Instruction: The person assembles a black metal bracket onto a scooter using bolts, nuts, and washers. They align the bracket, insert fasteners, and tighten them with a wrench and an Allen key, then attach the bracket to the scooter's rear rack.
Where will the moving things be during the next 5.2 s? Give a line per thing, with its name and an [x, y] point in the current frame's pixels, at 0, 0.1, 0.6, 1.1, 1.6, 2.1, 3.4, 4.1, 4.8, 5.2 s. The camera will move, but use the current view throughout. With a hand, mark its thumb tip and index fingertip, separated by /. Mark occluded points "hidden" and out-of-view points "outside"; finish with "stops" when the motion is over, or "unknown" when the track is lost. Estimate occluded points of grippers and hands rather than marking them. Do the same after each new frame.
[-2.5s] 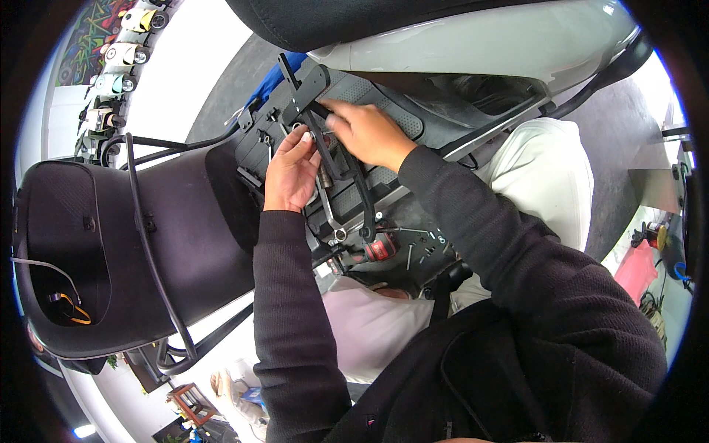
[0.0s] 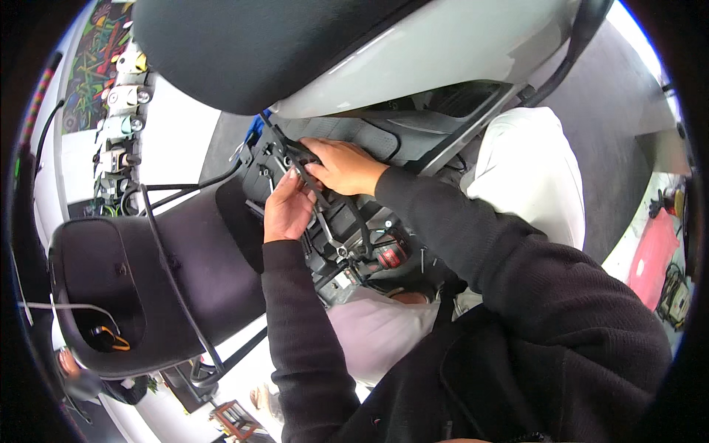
black cross-shaped metal bracket: [292, 153] [290, 153] [258, 168] [288, 317] [313, 317] [309, 301] [315, 275] [308, 273] [305, 276] [297, 286]
silver Allen key: hidden hidden hidden [356, 331] [384, 333] [374, 320] [368, 299] [361, 305] [359, 310] [358, 313]
silver bolt with nut and washer: hidden hidden [281, 198] [338, 335] [363, 343] [358, 330] [348, 313] stops
left hand: [290, 174]/[300, 165] [291, 175]/[301, 165] [276, 199]/[283, 173] [326, 350]/[331, 320] [350, 357]/[354, 321] [341, 342]/[350, 307] [338, 319]/[350, 284] [345, 317]/[347, 284] [342, 326]/[344, 289] [338, 320]/[340, 301]
right hand: [307, 165]/[304, 141] [307, 166]/[303, 140] [293, 184]/[270, 148] [364, 340]/[302, 309] [396, 334]/[347, 321] [387, 322]/[339, 303] [366, 314]/[318, 265] [362, 305]/[316, 265] [358, 302]/[327, 263] [366, 319]/[316, 281]

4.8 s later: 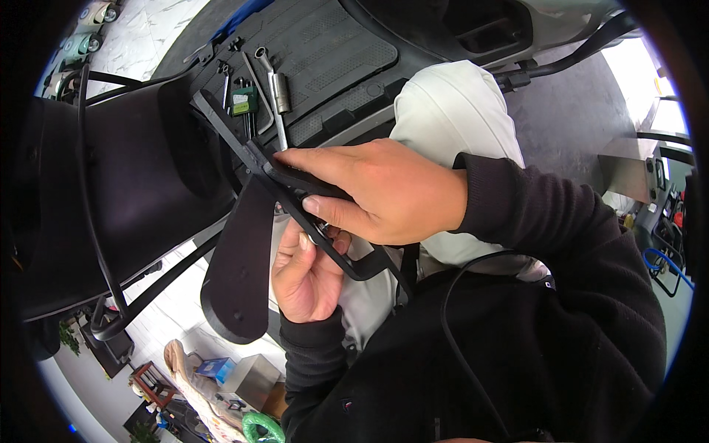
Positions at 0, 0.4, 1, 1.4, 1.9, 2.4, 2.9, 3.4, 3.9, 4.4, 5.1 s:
black cross-shaped metal bracket: [261, 168] [248, 181] [267, 173] [295, 154] [288, 160] [305, 166] [323, 156] [317, 159] [310, 170] [301, 177] [303, 170]
silver Allen key: [334, 220] [334, 223] [359, 223] [360, 204] [368, 213] [379, 211] [393, 191] [384, 190] hidden hidden hidden
silver bolt with nut and washer: [311, 235] [312, 234] [319, 219] [336, 212] [335, 227] [336, 238] [351, 229] [347, 228] [344, 235] stops
left hand: [299, 247]/[308, 197] [293, 241]/[298, 215] [313, 233]/[305, 210] [335, 226]/[325, 201] [311, 240]/[325, 211] [322, 245]/[345, 209] [339, 243]/[345, 191] [337, 243]/[337, 184] [333, 246]/[332, 190] [335, 255]/[326, 193] [344, 251]/[328, 188]
right hand: [329, 214]/[295, 155] [339, 238]/[283, 167] [355, 232]/[298, 170] [370, 197]/[399, 191] [374, 197]/[396, 198] [384, 202]/[397, 197] [391, 227]/[362, 208] [375, 222]/[360, 209] [366, 233]/[350, 222] stops

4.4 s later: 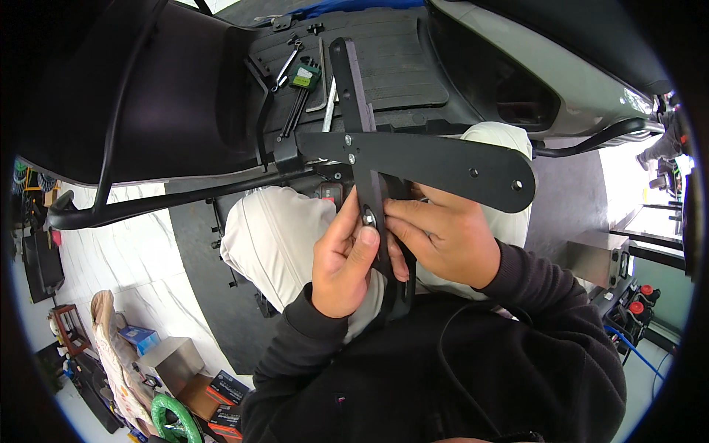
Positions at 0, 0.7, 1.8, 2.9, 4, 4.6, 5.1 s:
black cross-shaped metal bracket: [363, 152] [365, 148] [352, 151] [340, 139] [347, 137] [345, 136] [349, 130]
silver bolt with nut and washer: [369, 219] [371, 219] [354, 209] hidden [354, 213] [351, 215] [354, 209]
left hand: [371, 230]/[369, 177] [378, 229]/[372, 174] [341, 215]/[360, 178] [328, 211]/[374, 196] [331, 209]/[370, 196] [328, 210]/[369, 195] [336, 206]/[374, 192]
right hand: [398, 222]/[390, 207] [397, 220]/[387, 206] [385, 212]/[382, 193] [394, 220]/[395, 200] [388, 213]/[389, 201] [391, 216]/[390, 198] [398, 217]/[393, 189]

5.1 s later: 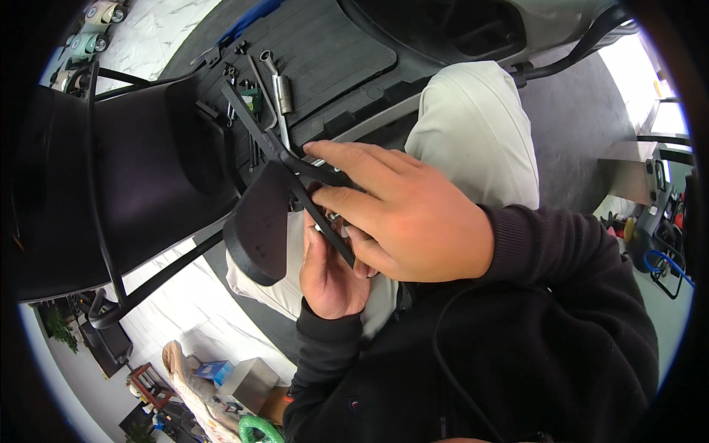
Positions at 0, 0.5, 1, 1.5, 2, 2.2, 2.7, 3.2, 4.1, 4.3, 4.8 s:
silver Allen key: hidden [339, 218] [339, 219] [339, 221] [339, 222] [340, 219] [344, 219] [349, 219] [359, 227] stops
silver bolt with nut and washer: [318, 227] [319, 227] [318, 228] [317, 229] [317, 229] [318, 229] [317, 227] [324, 229] [340, 235] stops
left hand: [301, 229]/[332, 203] [297, 234]/[333, 209] [299, 232]/[330, 202] [300, 236]/[315, 195] [298, 234]/[324, 206] [300, 234]/[328, 207] [299, 231]/[321, 201] [303, 236]/[319, 195] stops
right hand: [357, 225]/[337, 202] [351, 228]/[343, 209] [359, 226]/[344, 210] [356, 226]/[336, 204] [354, 226]/[342, 214] [353, 226]/[338, 212] [349, 223]/[333, 209] [355, 225]/[345, 210] [364, 236]/[349, 216] [365, 240]/[347, 219] [374, 234]/[356, 220]

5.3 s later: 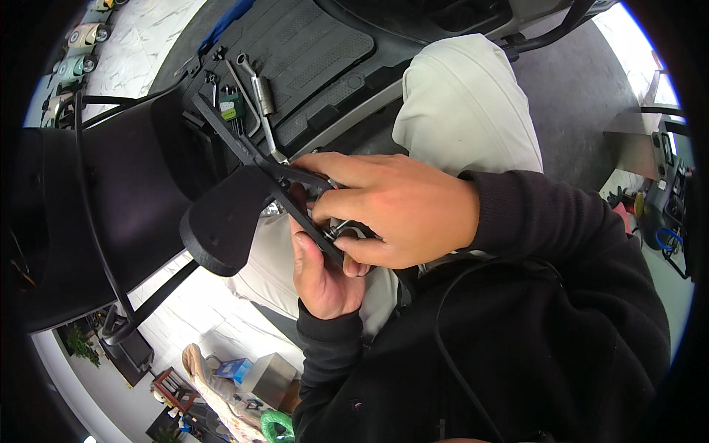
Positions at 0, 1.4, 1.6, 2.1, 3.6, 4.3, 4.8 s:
black cross-shaped metal bracket: [258, 163] [242, 170] [247, 175] [256, 165] [400, 142] [390, 152] [361, 152]
silver bolt with nut and washer: [330, 235] hidden hidden hidden [374, 260] [364, 261] [353, 251]
left hand: [287, 236]/[310, 200] [268, 249]/[310, 194] [273, 250]/[319, 200] [301, 252]/[332, 198] [387, 277]/[360, 210] [376, 279]/[352, 209] [361, 269]/[348, 202]
right hand: [354, 241]/[329, 218] [347, 237]/[334, 223] [351, 240]/[343, 227] [370, 233]/[355, 217] [417, 242]/[404, 251] [404, 243]/[365, 219] [406, 239]/[351, 185]

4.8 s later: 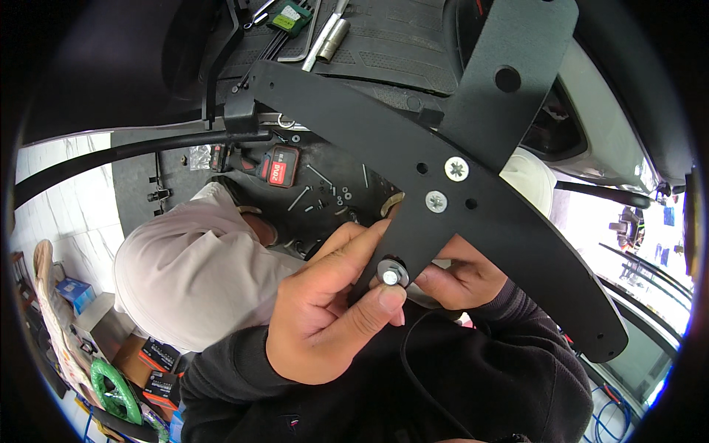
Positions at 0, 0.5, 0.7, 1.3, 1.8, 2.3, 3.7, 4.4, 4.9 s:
black cross-shaped metal bracket: [446, 188] [331, 135] [280, 92] [386, 147] [408, 142] [399, 121] [363, 115] [350, 123] [358, 121]
silver Allen key: hidden [355, 234] [360, 251] hidden hidden hidden [383, 236] [376, 244] [383, 238]
silver bolt with nut and washer: [391, 275] [311, 235] [289, 232] [339, 241] [350, 218] [347, 207] [343, 200] [333, 204] [336, 203]
left hand: [403, 299]/[405, 221] [311, 255]/[341, 173] [258, 245]/[307, 177] [328, 265]/[325, 223] [336, 243]/[342, 221] [338, 247]/[332, 204] [328, 234]/[329, 199] [310, 236]/[318, 201] [316, 243]/[321, 204]
right hand: [400, 275]/[408, 205] [404, 245]/[359, 203] [399, 219]/[324, 196] [411, 246]/[379, 235] [433, 272]/[402, 238] [409, 229]/[383, 217] [371, 193]/[360, 175] [358, 211]/[351, 187] [355, 210]/[351, 184]

